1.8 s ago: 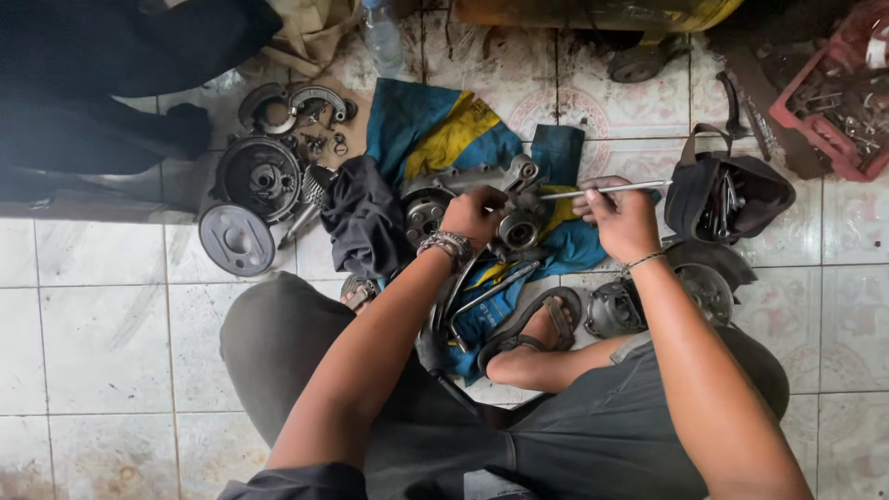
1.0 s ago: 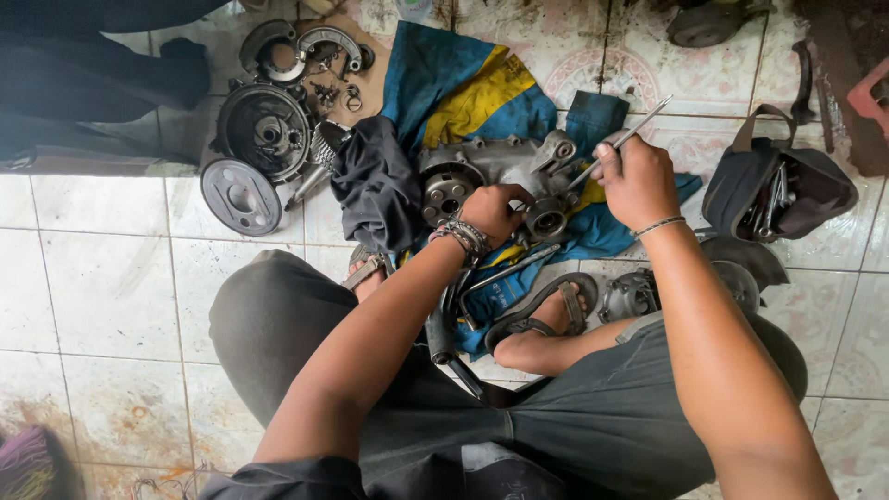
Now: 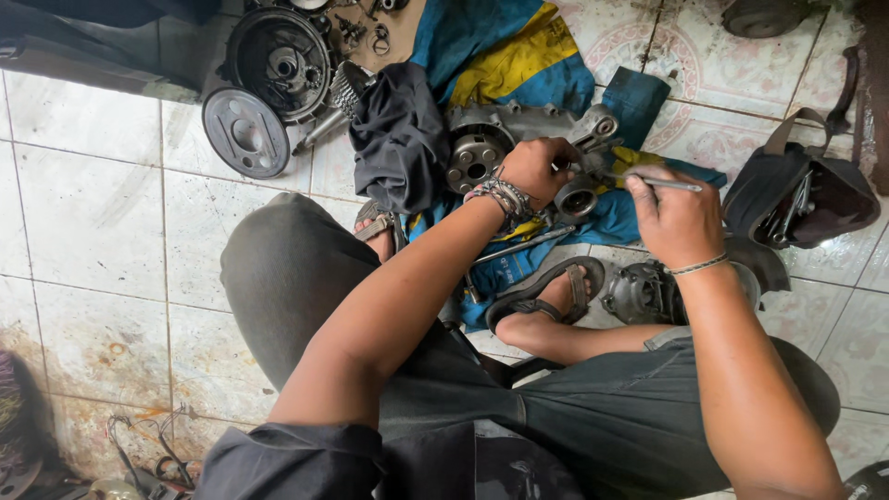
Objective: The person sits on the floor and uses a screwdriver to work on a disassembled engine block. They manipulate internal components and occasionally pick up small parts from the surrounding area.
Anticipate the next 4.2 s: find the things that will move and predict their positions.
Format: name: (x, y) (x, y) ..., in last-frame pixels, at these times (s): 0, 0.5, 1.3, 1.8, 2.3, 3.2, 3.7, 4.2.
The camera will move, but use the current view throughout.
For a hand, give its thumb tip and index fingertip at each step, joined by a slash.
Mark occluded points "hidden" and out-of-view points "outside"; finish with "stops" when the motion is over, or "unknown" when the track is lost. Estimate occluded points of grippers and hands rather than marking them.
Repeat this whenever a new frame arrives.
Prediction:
long metal screwdriver: (650, 181) (629, 196) (617, 220) (620, 216) (610, 216) (660, 194) (641, 192) (620, 215)
left hand: (572, 169)/(575, 157) (577, 168)/(578, 157) (575, 185)/(569, 175) (576, 189)/(573, 179) stops
right hand: (632, 177)/(631, 176) (614, 189)/(615, 186) (605, 214)/(607, 205) (607, 210)/(611, 205) (597, 209)/(603, 205) (644, 183)/(641, 181) (626, 185)/(626, 184) (605, 208)/(606, 206)

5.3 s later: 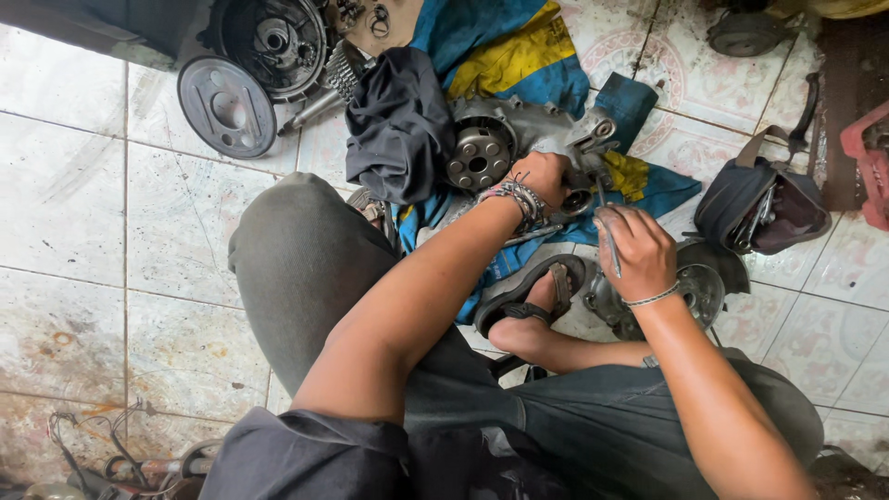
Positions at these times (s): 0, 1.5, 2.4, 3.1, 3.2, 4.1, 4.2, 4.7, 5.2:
long metal screwdriver: (608, 229) (636, 235) (640, 228) (670, 200) (676, 198) (676, 183) (692, 178) stops
right hand: (597, 221)/(598, 213) (634, 220)/(626, 214) (644, 218)/(636, 209) (663, 187)/(654, 184) (667, 187)/(658, 185) (660, 180)/(656, 177) (676, 176)/(674, 171) (666, 176)/(662, 173) (672, 178)/(666, 174)

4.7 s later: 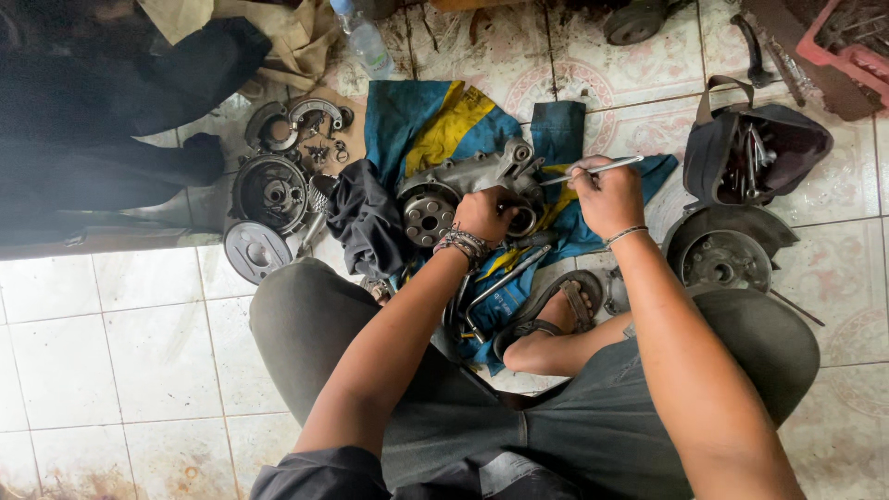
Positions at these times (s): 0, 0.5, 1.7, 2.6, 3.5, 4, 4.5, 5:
long metal screwdriver: (590, 171) (592, 169) (570, 178) (593, 175) (597, 183) (569, 180) (561, 182) (589, 174)
right hand: (574, 172)/(571, 171) (576, 171)/(572, 171) (558, 178)/(554, 176) (573, 177)/(569, 176) (581, 180)/(573, 180) (558, 180)/(555, 178) (549, 182)/(546, 179) (574, 175)/(566, 176)

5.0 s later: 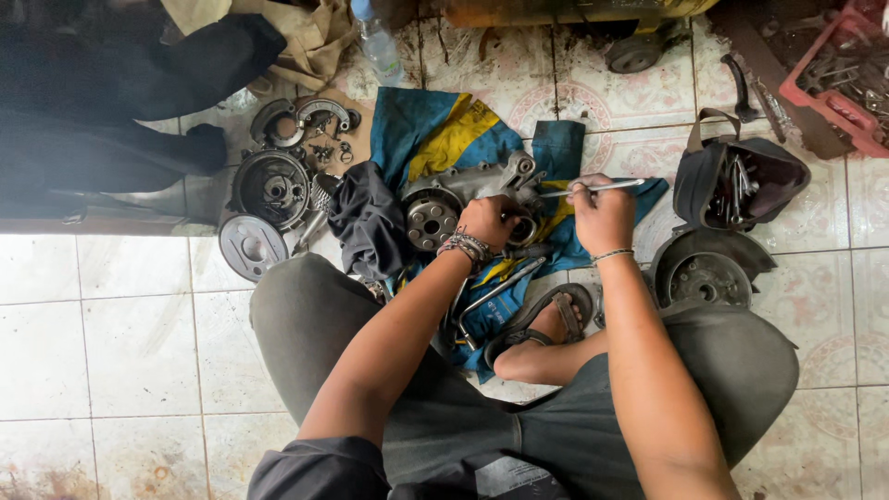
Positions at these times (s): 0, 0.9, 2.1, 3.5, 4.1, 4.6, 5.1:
long metal screwdriver: (590, 189) (606, 197) (613, 201) (597, 245) (595, 247) (544, 270) (548, 269)
right hand: (576, 188)/(568, 189) (592, 190)/(583, 190) (602, 192)/(592, 192) (587, 229)/(584, 231) (589, 234)/(579, 230) (536, 250)/(526, 241) (536, 252)/(528, 245)

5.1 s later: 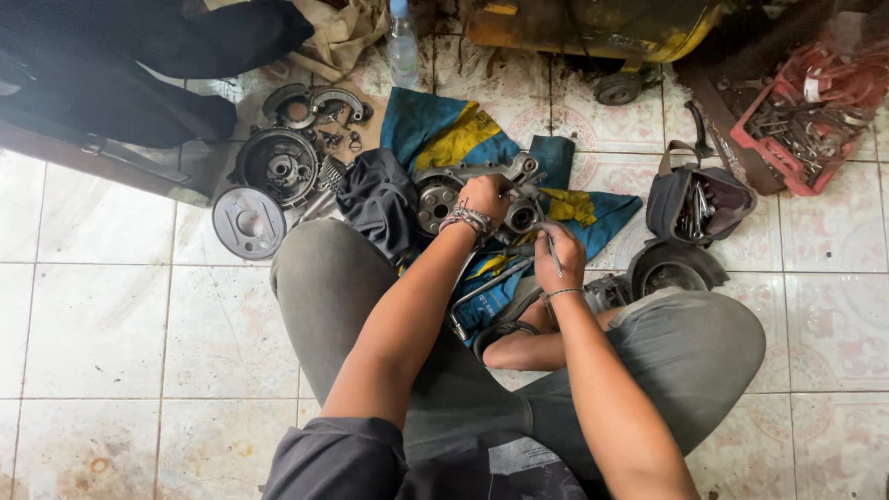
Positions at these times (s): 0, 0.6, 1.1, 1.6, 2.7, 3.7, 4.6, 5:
long metal screwdriver: (551, 247) (548, 248) (541, 238) (552, 234) (549, 235) (589, 238) (603, 190) (607, 190)
right hand: (542, 231)/(535, 226) (541, 227)/(533, 223) (536, 222)/(530, 219) (544, 217)/(536, 213) (539, 224)/(533, 218) (579, 225)/(575, 217) (590, 182)/(581, 184) (594, 182)/(584, 185)

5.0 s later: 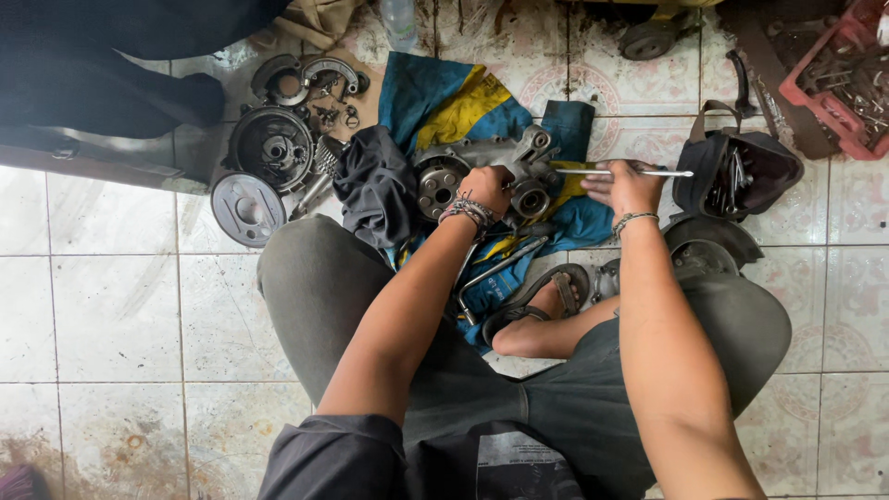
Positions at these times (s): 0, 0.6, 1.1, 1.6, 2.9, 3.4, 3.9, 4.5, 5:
long metal screwdriver: (624, 172) (618, 180) (619, 190) (616, 193) (589, 149) (619, 191) (579, 217) (581, 222) (583, 213)
right hand: (610, 163)/(598, 166) (606, 167)/(595, 170) (608, 178)/(595, 179) (603, 182)/(590, 183) (567, 149)/(559, 158) (607, 181)/(596, 185) (573, 200)/(563, 196) (573, 204)/(562, 202) (578, 197)/(567, 194)

